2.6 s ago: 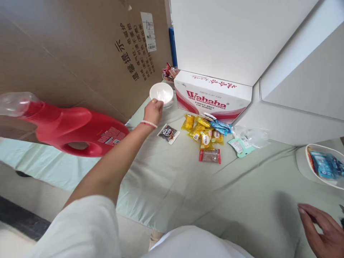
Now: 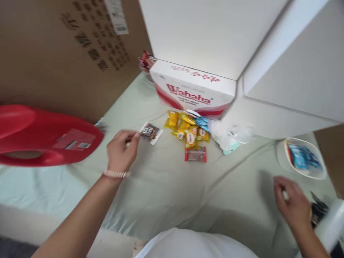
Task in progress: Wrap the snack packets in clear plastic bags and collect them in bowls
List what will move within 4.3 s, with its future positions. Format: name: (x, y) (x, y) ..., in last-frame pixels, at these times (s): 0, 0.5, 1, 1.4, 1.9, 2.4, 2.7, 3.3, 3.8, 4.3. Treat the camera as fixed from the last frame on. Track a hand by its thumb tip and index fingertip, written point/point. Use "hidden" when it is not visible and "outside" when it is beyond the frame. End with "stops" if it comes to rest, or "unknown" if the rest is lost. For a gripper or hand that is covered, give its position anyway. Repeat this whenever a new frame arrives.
clear round plastic bowl: (147, 70) (147, 68) (139, 99) (157, 147) (202, 130) (249, 205) outside (327, 135) outside (279, 167)
bunch of assorted snack packets: (146, 61) (145, 60) (134, 91) (149, 141) (196, 130) (199, 132) stops
left hand: (139, 134)/(141, 136) (155, 76)/(153, 76) (141, 107)/(141, 103) (139, 163)/(142, 160) (187, 137)/(183, 143) (221, 191)/(222, 187) (210, 205)/(213, 202) (190, 202)/(192, 200) stops

